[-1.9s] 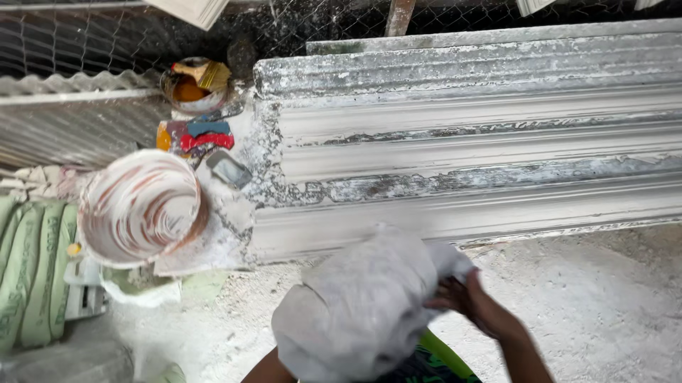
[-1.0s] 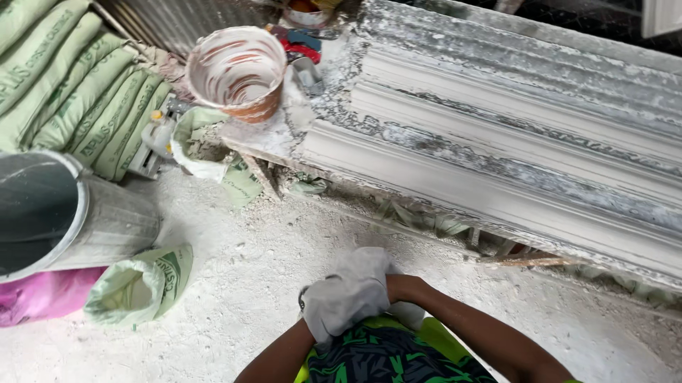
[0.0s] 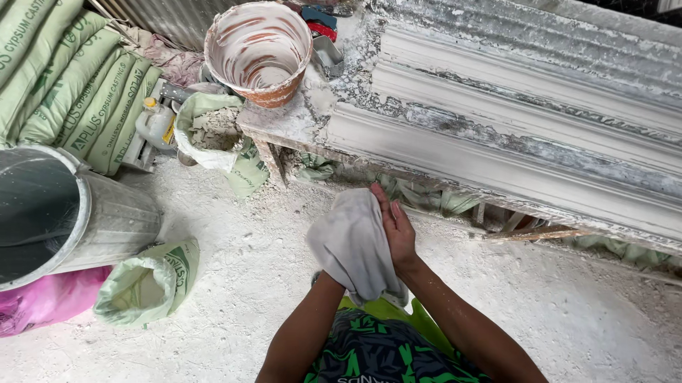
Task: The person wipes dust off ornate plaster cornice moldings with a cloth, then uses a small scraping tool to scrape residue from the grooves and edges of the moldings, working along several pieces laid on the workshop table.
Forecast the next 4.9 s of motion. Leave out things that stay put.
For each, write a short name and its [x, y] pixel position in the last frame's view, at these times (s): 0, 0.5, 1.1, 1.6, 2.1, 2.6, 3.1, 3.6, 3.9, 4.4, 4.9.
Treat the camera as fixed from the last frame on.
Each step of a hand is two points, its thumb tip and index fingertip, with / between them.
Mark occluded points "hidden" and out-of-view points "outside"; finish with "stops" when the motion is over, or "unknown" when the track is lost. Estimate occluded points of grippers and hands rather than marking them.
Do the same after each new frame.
light grey cloth: [355, 245] [321, 218] [362, 234] [311, 219] [320, 219] [393, 261] [298, 258] [291, 235] [328, 222] [327, 217] [299, 268]
left hand: [380, 203]/[379, 181] [337, 209]/[341, 191] [377, 211]/[378, 183] [313, 181]/[317, 160] [330, 219]/[336, 201] [423, 272]/[418, 242] [325, 263]/[311, 219] [345, 224]/[326, 185] [364, 216]/[344, 176] [344, 279]/[318, 244] [263, 200]/[227, 181]
right hand: [394, 203]/[371, 188] [389, 160]/[383, 153] [326, 121]/[318, 111] [329, 188]/[311, 187] [356, 242]/[346, 236] [364, 273]/[357, 268] [372, 244]/[366, 235] [322, 239]/[301, 244] [325, 199]/[300, 204] [326, 169]/[296, 170] [297, 242]/[277, 243]

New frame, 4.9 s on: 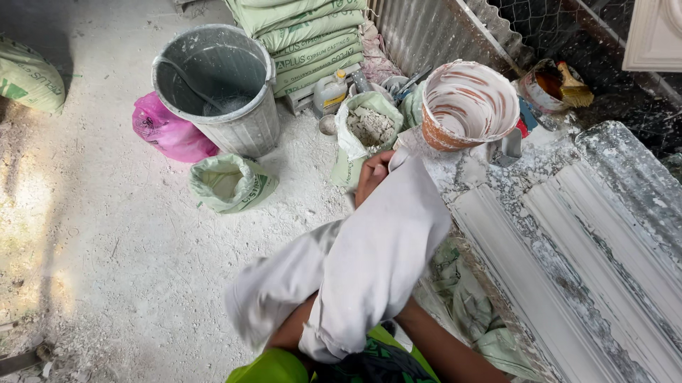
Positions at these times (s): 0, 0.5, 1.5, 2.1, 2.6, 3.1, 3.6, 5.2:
light grey cloth: [362, 266] [405, 261] [436, 248] [430, 253] [430, 268] [488, 277] [657, 303] hidden
left hand: [409, 192]/[392, 157] [408, 257]/[385, 206] [415, 234]/[428, 211] [416, 256]/[417, 214] [398, 268]/[414, 228] [466, 283]/[489, 267] [637, 339]/[674, 290] unknown
right hand: [370, 248]/[352, 235] [398, 225]/[379, 205] [459, 212]/[447, 184] [434, 231]/[426, 207] [445, 244]/[437, 224] [492, 319]/[520, 267] [627, 353]/[630, 318] [581, 300]/[573, 294]

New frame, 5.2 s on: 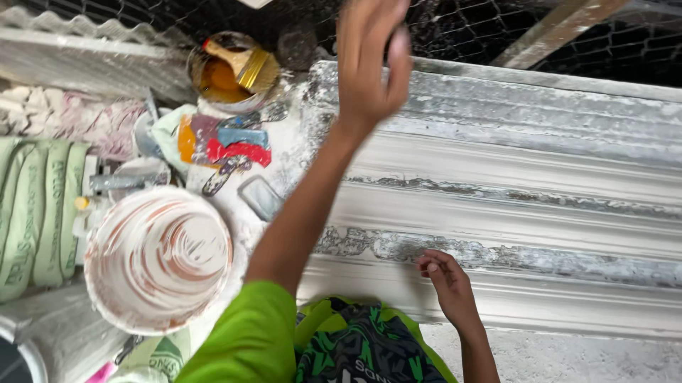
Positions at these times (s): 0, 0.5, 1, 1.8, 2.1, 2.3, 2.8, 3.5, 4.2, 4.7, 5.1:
plaster-coated orange bucket: [159, 259] [159, 259] [159, 259] [159, 259] [159, 259] [159, 259] [159, 259] [215, 238] [183, 210] [184, 220] [157, 200]
putty knife with purple handle: [224, 174] [224, 174] [238, 159] [250, 182] [418, 242] [457, 313] [397, 286] [294, 215] [269, 196] [121, 250] [94, 222]
small grey plastic scoop: [260, 198] [260, 198] [260, 198] [260, 198] [260, 198] [260, 198] [260, 198] [260, 198] [288, 161] [154, 215] [156, 206]
right hand: [431, 266]/[424, 254] [409, 262]/[401, 250] [418, 271]/[412, 258] [415, 279]/[405, 265] [419, 306]/[405, 293] [425, 325]/[405, 307] [375, 281]/[378, 280] [324, 218]/[322, 202] [305, 189]/[309, 189] [188, 243]/[168, 230] [165, 231]/[150, 203]

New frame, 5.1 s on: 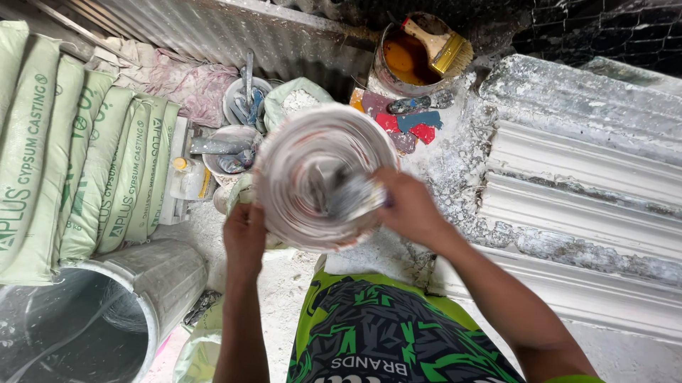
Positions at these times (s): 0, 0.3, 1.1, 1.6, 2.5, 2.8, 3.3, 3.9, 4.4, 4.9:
plaster-coated orange bucket: [325, 177] [285, 102] [308, 116] [303, 127] stops
putty knife with purple handle: [360, 198] [478, 167] [439, 251] [431, 233] [403, 250] [322, 219] [364, 242] [372, 270] [347, 305] [414, 290]
small grey plastic scoop: [323, 183] [291, 123] [318, 120] [314, 124] [314, 124] [314, 124] hidden hidden hidden hidden
left hand: [259, 205]/[265, 211] [238, 140]/[242, 149] [303, 137]/[305, 145] [332, 194]/[330, 193] [405, 272]/[406, 275] [331, 237]/[326, 230] [372, 264]/[353, 255] [389, 276]/[376, 275] [366, 312]/[348, 315] [412, 318]/[401, 303]
right hand: [371, 211]/[360, 182] [447, 176]/[439, 170] [419, 251]/[415, 250] [412, 238]/[406, 233] [398, 296]/[404, 279] [419, 292]/[418, 285] [506, 291]/[492, 285] [504, 291]/[491, 282] [477, 304]/[467, 294] [442, 280]/[443, 250]

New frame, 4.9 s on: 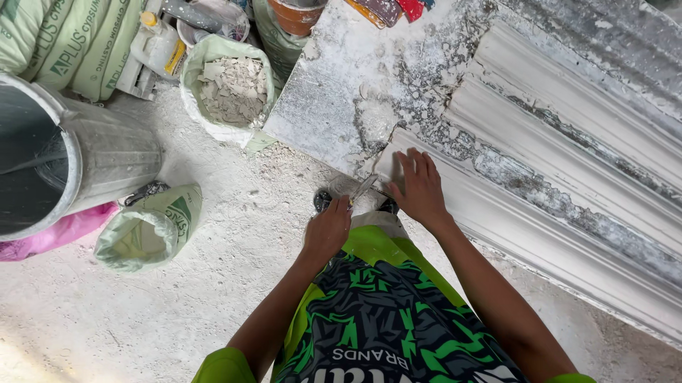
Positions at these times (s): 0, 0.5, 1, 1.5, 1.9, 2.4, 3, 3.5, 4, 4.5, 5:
putty knife with purple handle: [361, 188] [370, 183] [367, 180] [369, 181] [366, 181] [375, 175] [373, 172] [374, 166] [373, 166] [388, 145] [355, 150]
left hand: [350, 215]/[344, 199] [359, 213]/[355, 196] [358, 211]/[349, 191] [361, 212]/[352, 191] [358, 209]/[351, 188] [370, 203]/[362, 192] [359, 204]/[356, 185] [357, 188]/[356, 173] [364, 185]/[358, 171] [386, 163]/[375, 168] [336, 176]/[342, 155]
right hand: [392, 186]/[402, 154] [392, 183]/[402, 153] [395, 175]/[388, 151] [382, 165]/[383, 162] [387, 163]/[395, 168] [394, 157]/[404, 148] [395, 157]/[399, 153] [395, 155]/[397, 150] [399, 165]/[402, 165] stops

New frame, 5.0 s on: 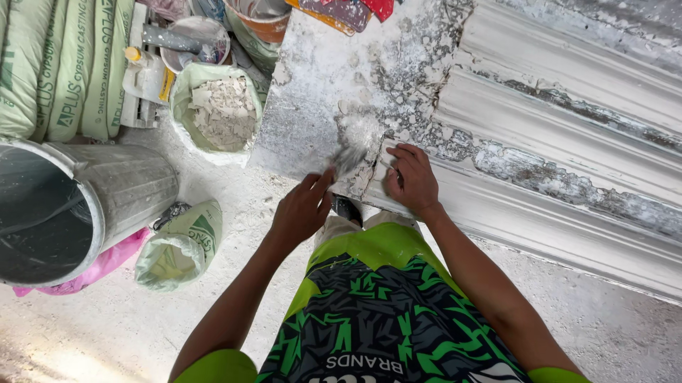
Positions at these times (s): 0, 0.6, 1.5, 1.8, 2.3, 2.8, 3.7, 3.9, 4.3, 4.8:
putty knife with purple handle: [343, 164] [335, 193] [360, 153] [338, 173] [332, 168] [332, 154] [226, 98] [228, 93] [287, 115] [253, 129]
left hand: [328, 194]/[331, 170] [321, 218]/[332, 201] [343, 188]/[351, 167] [335, 199]/[342, 177] [331, 194]/[336, 173] [331, 180]/[335, 160] [231, 107]/[223, 104] [230, 110]/[227, 100] [298, 125]/[304, 125] [266, 149]/[246, 138]

